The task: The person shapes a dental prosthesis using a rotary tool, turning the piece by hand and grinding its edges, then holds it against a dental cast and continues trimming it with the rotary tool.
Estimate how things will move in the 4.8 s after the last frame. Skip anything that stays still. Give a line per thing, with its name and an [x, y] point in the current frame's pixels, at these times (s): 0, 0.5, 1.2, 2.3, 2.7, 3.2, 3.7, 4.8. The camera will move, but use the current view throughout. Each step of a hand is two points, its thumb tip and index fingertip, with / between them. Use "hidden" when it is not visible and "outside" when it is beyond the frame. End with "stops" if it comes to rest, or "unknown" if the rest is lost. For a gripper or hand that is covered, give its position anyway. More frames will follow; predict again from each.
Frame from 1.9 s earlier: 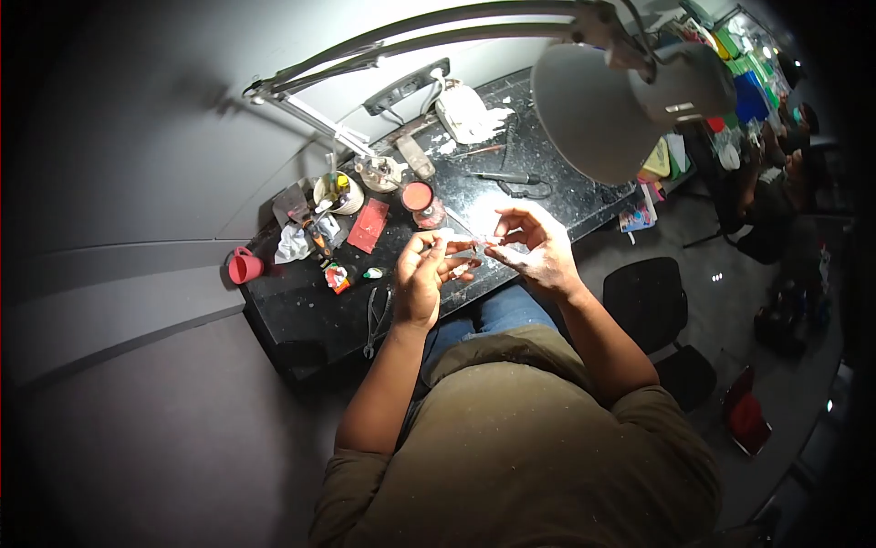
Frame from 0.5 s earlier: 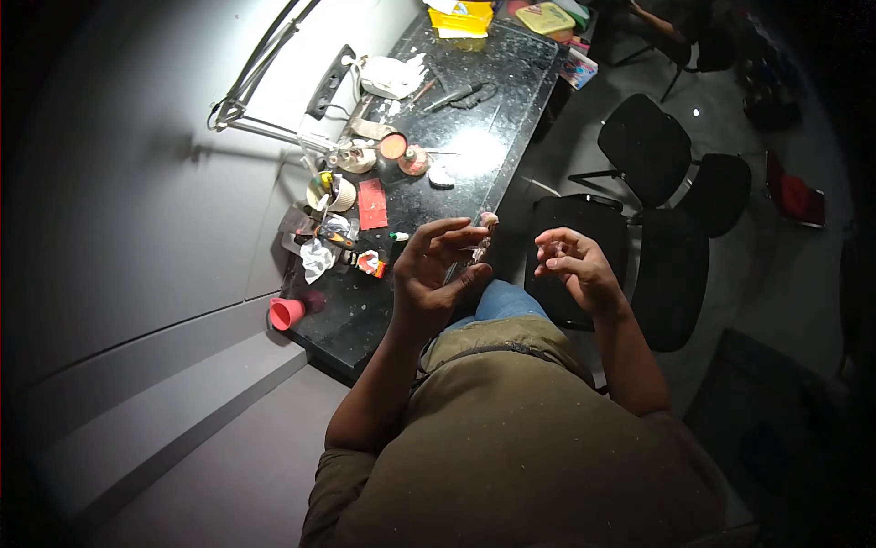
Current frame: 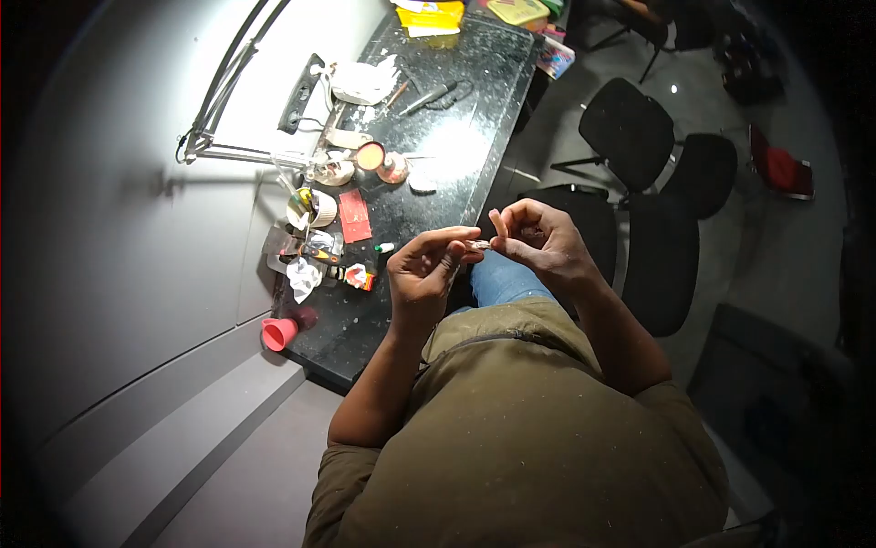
pink partial denture with metal frame: [486, 240] [422, 147] [441, 151] [436, 143] [427, 134] [426, 139] [417, 137] [423, 134]
dark rotary handpiece with coiled cord: [430, 97] [430, 97] [430, 97] [420, 101] [416, 96] [417, 80] [430, 89] [437, 103]
left hand: [462, 246]/[470, 231] [426, 157]/[420, 147] [435, 154]/[436, 141] [441, 136]/[426, 127] [440, 125]/[416, 115] [432, 135]/[423, 128] [424, 138]/[412, 131] [428, 134]/[415, 129]
right hand: [497, 240]/[495, 225] [445, 108]/[434, 102] [457, 126]/[449, 123] [431, 103]/[425, 89] [425, 99]/[420, 89] [417, 82]/[409, 81] [425, 96]/[423, 97] [437, 124]/[443, 108]

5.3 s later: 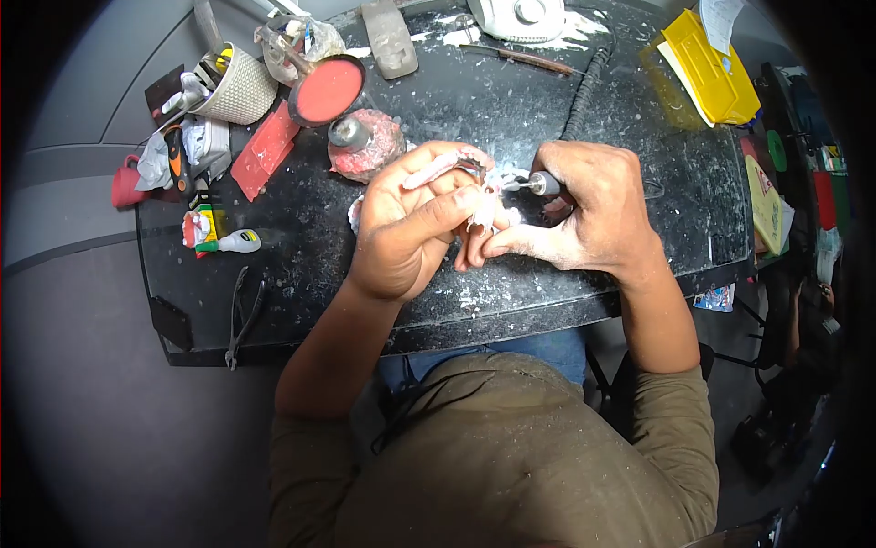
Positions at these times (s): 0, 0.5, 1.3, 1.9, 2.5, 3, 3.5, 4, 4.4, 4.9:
pink partial denture with metal frame: [468, 175] [466, 196] [476, 198] [481, 198] [480, 198] [480, 200] [479, 197] stops
left hand: [460, 189]/[482, 151] [476, 196]/[458, 179] [474, 203]/[454, 187] [480, 202]/[458, 191] [477, 197]/[464, 190] [470, 194]/[465, 196] [465, 188]/[465, 187] [475, 193]/[461, 191] [484, 193]/[453, 195] [485, 191]/[454, 193]
right hand: [488, 252]/[565, 202] [479, 224]/[561, 214] [480, 208]/[545, 226] [482, 206]/[547, 227] [480, 214]/[548, 231] [484, 212]/[557, 228] [481, 212]/[557, 227] [480, 211]/[553, 226] [483, 209]/[546, 226] [485, 204]/[551, 227]

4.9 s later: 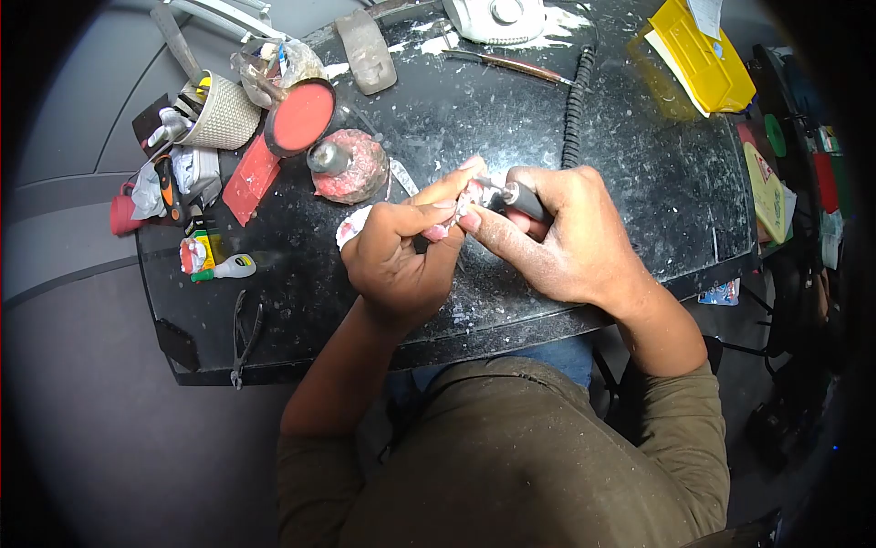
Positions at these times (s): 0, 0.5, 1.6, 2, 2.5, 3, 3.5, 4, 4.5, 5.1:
pink partial denture with metal frame: [461, 210] [462, 210] [461, 220] [462, 216] [468, 196] [464, 198] [473, 196] [469, 257] [473, 278] [473, 276]
dark rotary handpiece with coiled cord: [524, 200] [523, 200] [523, 199] [522, 208] [544, 192] [559, 194] [562, 190] [523, 231] [518, 245] [517, 246]
left hand: [465, 210]/[433, 214] [455, 209]/[434, 211] [457, 214]/[441, 217] [464, 215]/[440, 217] [459, 202]/[438, 200] [451, 206]/[457, 191] [442, 202]/[466, 192] [422, 209]/[451, 247] [440, 225]/[462, 268] [440, 227]/[462, 269]
right hand: [466, 224]/[538, 241] [468, 223]/[532, 242] [465, 229]/[530, 239] [467, 234]/[536, 240] [491, 216]/[541, 226] [496, 214]/[502, 189] [498, 206]/[504, 183] [474, 297]/[529, 252] [477, 326]/[527, 265] [475, 326]/[526, 266]

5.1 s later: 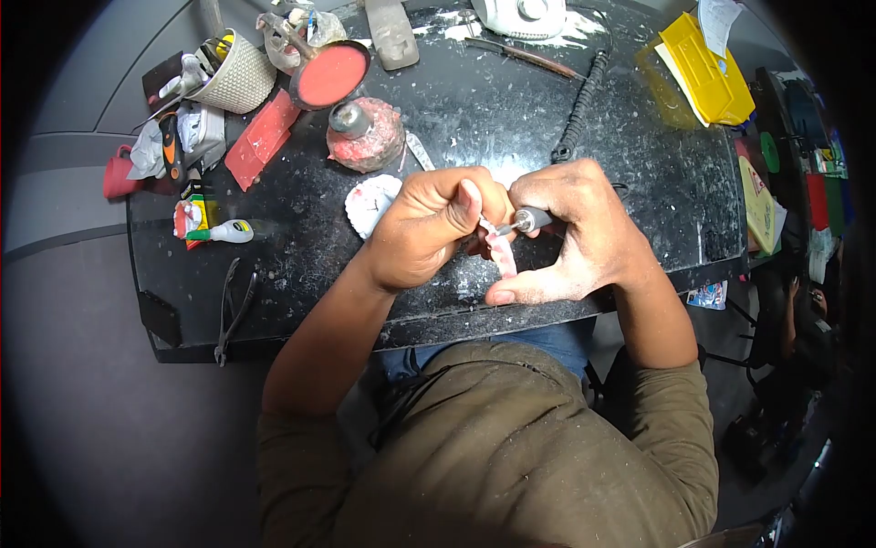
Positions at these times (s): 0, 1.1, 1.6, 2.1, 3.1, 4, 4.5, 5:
pink partial denture with metal frame: [495, 240] [480, 200] [478, 199] [477, 195] [476, 168] [485, 191] [497, 167] [496, 164]
dark rotary handpiece with coiled cord: [535, 218] [541, 193] [537, 191] [540, 186] [562, 174] [564, 162] [579, 158] [587, 154]
left hand: [470, 186]/[482, 235] [461, 164]/[479, 200] [461, 165]/[481, 198] [464, 160]/[473, 198] [450, 141]/[474, 167] [479, 170]/[495, 164] [478, 179]/[466, 148] [472, 180]/[463, 152]
right hand: [491, 295]/[541, 239] [479, 227]/[553, 219] [478, 227]/[552, 219] [482, 217]/[555, 212] [523, 179]/[519, 150] [525, 171]/[522, 155] [533, 166]/[535, 153] [537, 148]/[541, 130]

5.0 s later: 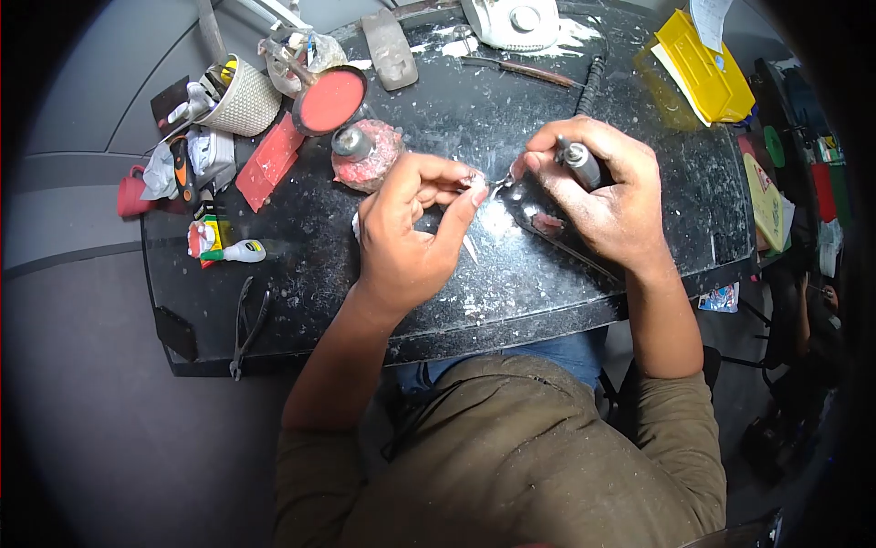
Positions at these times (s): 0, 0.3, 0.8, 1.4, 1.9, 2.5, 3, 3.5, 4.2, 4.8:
pink partial denture with metal frame: [494, 181] [471, 155] [490, 158] stops
dark rotary handpiece with coiled cord: [583, 166] [570, 149] [530, 193] stops
left hand: [473, 197]/[462, 171] [462, 182]/[436, 191] [476, 196]/[460, 212] [486, 198]/[462, 213] [481, 200]/[464, 210] [488, 199]/[463, 216] [478, 207]/[465, 209] stops
right hand: [533, 163]/[536, 144] [541, 156]/[543, 151] [459, 250]/[527, 203] [468, 234]/[502, 151] [474, 232]/[504, 152] [474, 232]/[507, 149] [473, 231]/[505, 149] [474, 231]/[504, 148] [475, 229]/[506, 149] [474, 229]/[507, 159]

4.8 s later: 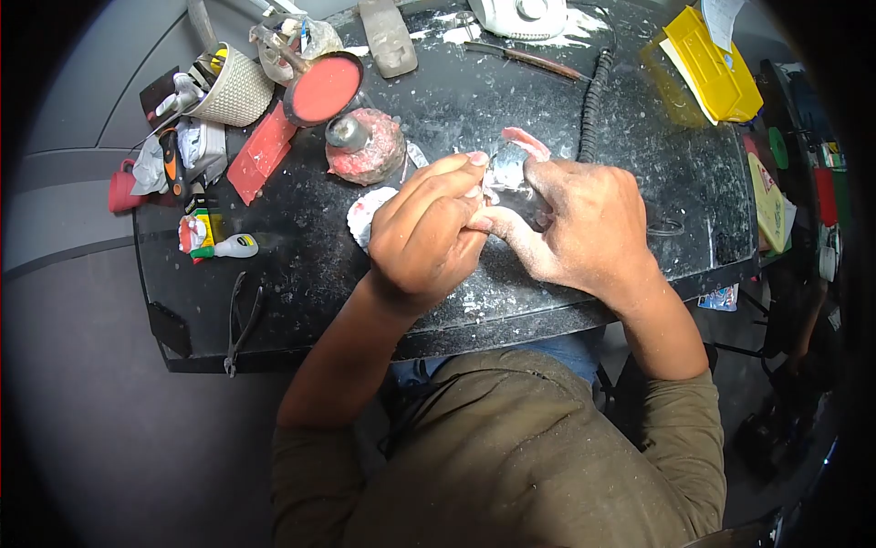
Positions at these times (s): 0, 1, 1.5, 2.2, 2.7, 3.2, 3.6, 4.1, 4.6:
dark rotary handpiece with coiled cord: [537, 189] [538, 188] [537, 188] [536, 188] [536, 192] [539, 188] [538, 189] [536, 188] [603, 156]
left hand: [480, 197]/[467, 208] [473, 199]/[464, 208] [476, 198]/[462, 209] [480, 202]/[470, 202] [477, 201]/[470, 204] [483, 199]/[472, 205] [481, 201]/[470, 207] [484, 202]/[472, 205] [473, 186]/[450, 158]
right hand: [476, 226]/[511, 152] [477, 225]/[512, 148] [479, 224]/[518, 156] [477, 222]/[527, 183] [477, 223]/[532, 202] [478, 223]/[524, 177] [478, 223]/[526, 180] [477, 222]/[534, 198] [528, 189]/[596, 178]

